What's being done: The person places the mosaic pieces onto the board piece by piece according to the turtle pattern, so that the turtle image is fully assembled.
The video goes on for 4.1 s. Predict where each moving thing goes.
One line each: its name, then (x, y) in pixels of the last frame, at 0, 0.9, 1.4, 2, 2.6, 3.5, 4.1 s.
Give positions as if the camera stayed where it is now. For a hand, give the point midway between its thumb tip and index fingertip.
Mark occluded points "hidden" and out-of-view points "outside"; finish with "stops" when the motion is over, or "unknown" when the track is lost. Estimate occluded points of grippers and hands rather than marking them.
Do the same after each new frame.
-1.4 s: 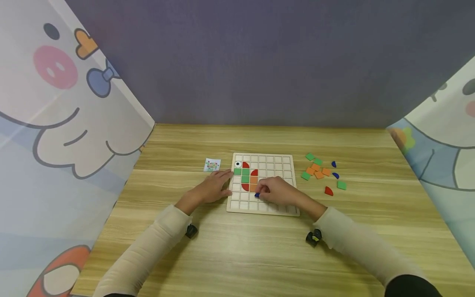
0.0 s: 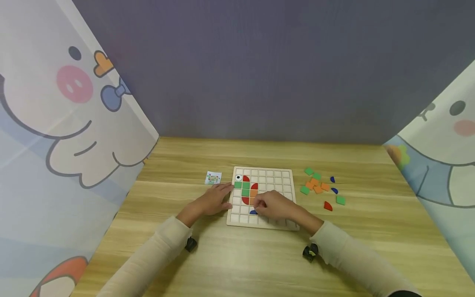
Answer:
green square tile: (309, 171) (309, 171) (309, 171) (302, 168) (282, 177) (264, 185) (263, 186)
right hand: (257, 213) (305, 175) (311, 173) (304, 170) (284, 177) (265, 186) (263, 186)

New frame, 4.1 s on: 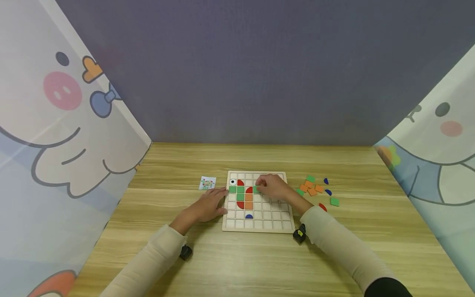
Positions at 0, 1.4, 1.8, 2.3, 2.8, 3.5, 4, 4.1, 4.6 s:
orange square tile: (304, 188) hidden hidden (303, 188) (302, 187) (302, 187) (293, 185) (290, 187) (276, 191)
right hand: (256, 190) (285, 183) (296, 185) (306, 189) (305, 189) (304, 189) (294, 186) (291, 187) (277, 191)

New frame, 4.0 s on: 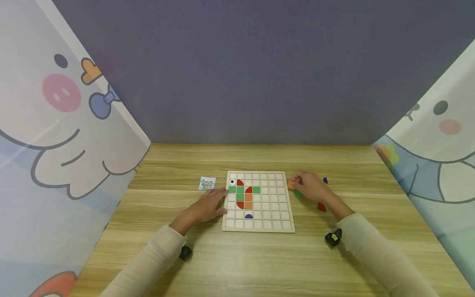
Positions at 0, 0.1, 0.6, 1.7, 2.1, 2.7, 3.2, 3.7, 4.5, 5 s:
orange square tile: (292, 185) (289, 187) (275, 191) (257, 197) stops
right hand: (293, 186) (290, 186) (276, 191) (258, 198) (257, 198) (258, 197) (262, 193) (284, 183) (311, 177) (313, 179)

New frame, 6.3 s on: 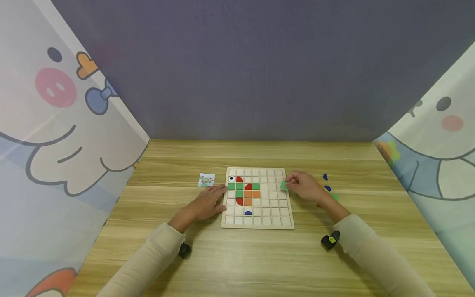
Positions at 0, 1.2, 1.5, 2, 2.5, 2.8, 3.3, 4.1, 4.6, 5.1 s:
green square tile: (284, 186) (257, 201) stops
right hand: (287, 186) (259, 203) (258, 203) (257, 204) (258, 202) (265, 197) (282, 191) (303, 183) (310, 180) (309, 182)

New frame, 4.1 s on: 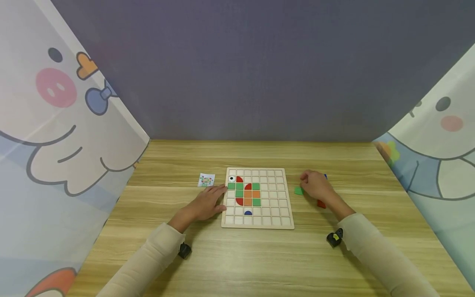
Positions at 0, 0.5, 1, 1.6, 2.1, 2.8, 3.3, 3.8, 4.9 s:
orange square tile: hidden (306, 179) (307, 179) (294, 179) (291, 183) (289, 181) (276, 183) (266, 186) (264, 187)
right hand: (303, 183) (310, 180) (309, 182) (298, 179) (292, 183) (290, 181) (276, 182) (267, 185) (269, 186)

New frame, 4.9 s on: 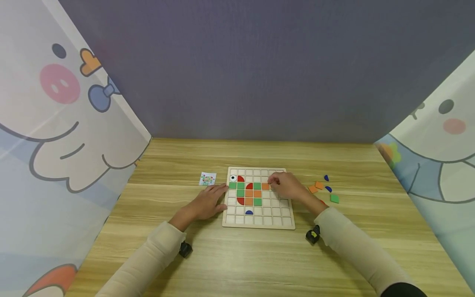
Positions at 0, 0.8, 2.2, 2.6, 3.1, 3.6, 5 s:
green square tile: hidden hidden hidden (302, 190) (301, 188) (289, 181) (265, 193)
right hand: (270, 186) (288, 186) (297, 187) (304, 191) (303, 191) (292, 182) (268, 194)

